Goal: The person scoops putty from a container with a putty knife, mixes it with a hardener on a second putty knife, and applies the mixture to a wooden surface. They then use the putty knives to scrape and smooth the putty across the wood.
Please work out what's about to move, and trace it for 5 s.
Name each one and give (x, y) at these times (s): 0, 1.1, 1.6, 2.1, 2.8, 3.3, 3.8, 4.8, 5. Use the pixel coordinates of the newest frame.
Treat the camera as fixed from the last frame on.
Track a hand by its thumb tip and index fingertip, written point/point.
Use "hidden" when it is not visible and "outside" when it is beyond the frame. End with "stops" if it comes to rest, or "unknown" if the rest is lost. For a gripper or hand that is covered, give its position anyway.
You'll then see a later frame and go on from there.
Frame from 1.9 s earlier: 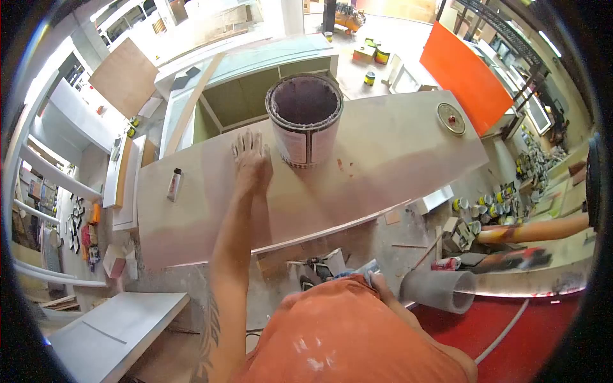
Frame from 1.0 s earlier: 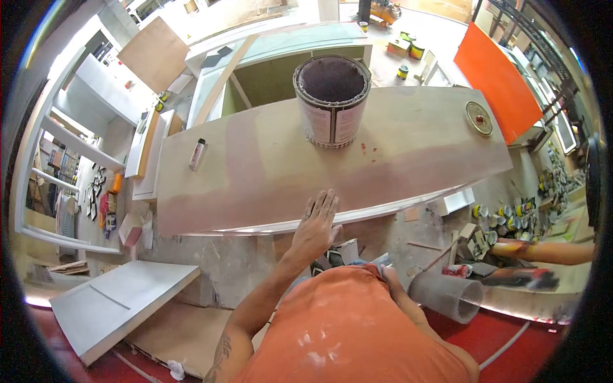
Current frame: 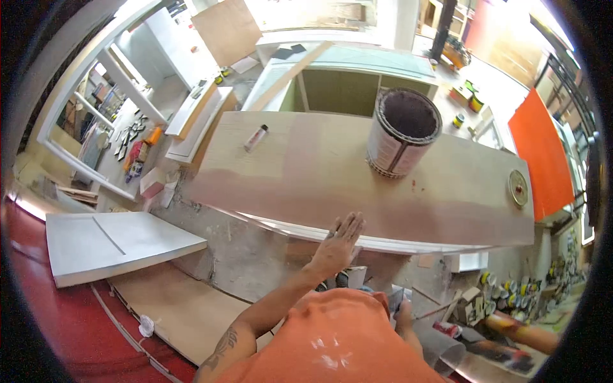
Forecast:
wide metal putty knife blade: hidden (467, 269) (453, 179) stops
metal putty knife blade: hidden (499, 260) (503, 189) (470, 176) stops
left hand: (363, 249)/(361, 222) (377, 278)/(383, 265) (288, 297)/(292, 293) (295, 291)/(298, 286) (303, 306)/(307, 306) (306, 299)/(305, 299) (300, 288)/(300, 291) (338, 274)/(341, 256) (332, 278)/(334, 272)
right hand: (403, 296)/(397, 296) (489, 268)/(485, 265) (496, 196)/(489, 196) (455, 199)/(455, 196) (448, 188)/(454, 182) (445, 193)/(451, 184) (448, 208)/(448, 203) (337, 264)/(322, 268) (357, 269)/(350, 268)

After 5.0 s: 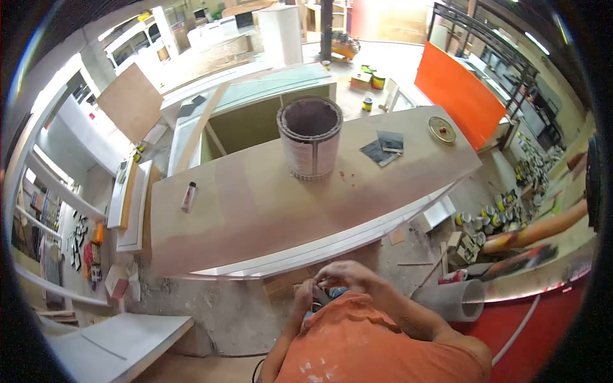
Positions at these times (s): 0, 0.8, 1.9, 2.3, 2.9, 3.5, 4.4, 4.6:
wide metal putty knife blade: (376, 154) (376, 154) (385, 145) (406, 174) (353, 218) (302, 242) (286, 261) (285, 259)
metal putty knife blade: (390, 142) (389, 139) (446, 220) (424, 217) (366, 240) (312, 104) (309, 110) (298, 117)
left hand: (315, 291)/(314, 286) (301, 292)/(303, 296) (388, 160)/(386, 144) (386, 164)/(392, 160) (323, 219)/(335, 212) (291, 247)/(294, 240) (265, 262)/(276, 253) (264, 257)/(275, 248)
right hand: (328, 269)/(322, 271) (392, 145)/(406, 145) (453, 220)/(449, 218) (433, 212)/(417, 211) (371, 232)/(371, 238) (312, 101)/(313, 97) (316, 107)/(315, 106) (309, 116)/(301, 113)

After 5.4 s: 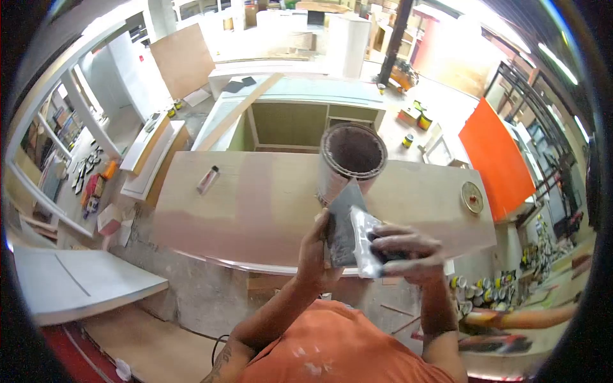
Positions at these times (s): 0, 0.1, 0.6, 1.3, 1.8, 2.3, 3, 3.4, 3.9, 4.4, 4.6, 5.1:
wide metal putty knife blade: (343, 224) (358, 228) (384, 258) (372, 253) (384, 249) (399, 252) (406, 252) (392, 276) (394, 263) (380, 260) (378, 251) (376, 240)
metal putty knife blade: (372, 243) (387, 239) (449, 223) (479, 202) (483, 197) (438, 239) (424, 258) (426, 288) (430, 273) (409, 252) (406, 246) (402, 241)
left hand: (326, 214)/(346, 211) (341, 215)/(364, 213) (372, 234)/(383, 232) (362, 236)/(368, 239) (372, 232)/(377, 232) (393, 227)/(404, 234) (401, 256)/(406, 249) (390, 256)/(398, 262) (391, 247)/(395, 252) (378, 243)/(383, 246) (375, 237)/(381, 239) (370, 221)/(378, 224)
right hand: (387, 266)/(384, 255) (387, 273)/(385, 264) (459, 233)/(453, 223) (482, 208)/(479, 204) (483, 205)/(481, 197) (443, 266)/(434, 252) (436, 260)/(437, 256) (422, 299)/(436, 289) (426, 295)/(426, 280) (409, 280)/(404, 268) (407, 272)/(403, 261) (397, 262)/(400, 245)

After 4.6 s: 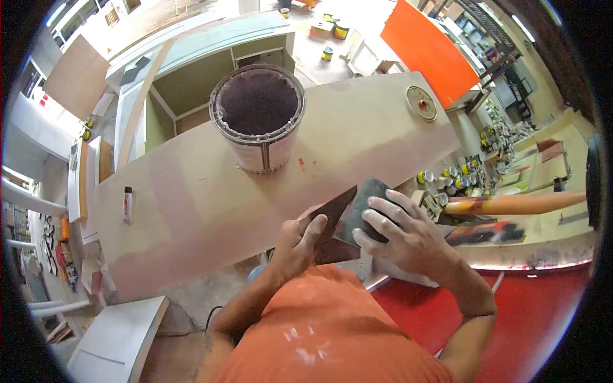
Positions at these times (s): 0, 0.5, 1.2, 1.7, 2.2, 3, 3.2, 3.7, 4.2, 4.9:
wide metal putty knife blade: (332, 226) (325, 211) (361, 192) (351, 211) (352, 214) (335, 215) (333, 212) (349, 217) (376, 188) (366, 221)
metal putty knife blade: (366, 213) (359, 213) (383, 222) (417, 213) (385, 218) (368, 203) (365, 202) (380, 225) (403, 235) (394, 235)
left hand: (321, 214)/(331, 207) (309, 192)/(320, 187) (339, 183)/(345, 180) (337, 190)/(346, 191) (343, 197)/(348, 196) (327, 200)/(333, 194) (327, 196)/(331, 192) (335, 191)/(348, 191) (357, 182)/(360, 177) (350, 195)/(362, 197)
right hand: (377, 245)/(369, 235) (361, 238)/(358, 224) (401, 221)/(398, 216) (415, 226)/(435, 209) (399, 241)/(389, 224) (383, 234)/(370, 217) (383, 232)/(371, 215) (373, 244)/(378, 231) (421, 232)/(420, 222) (382, 241)/(392, 233)

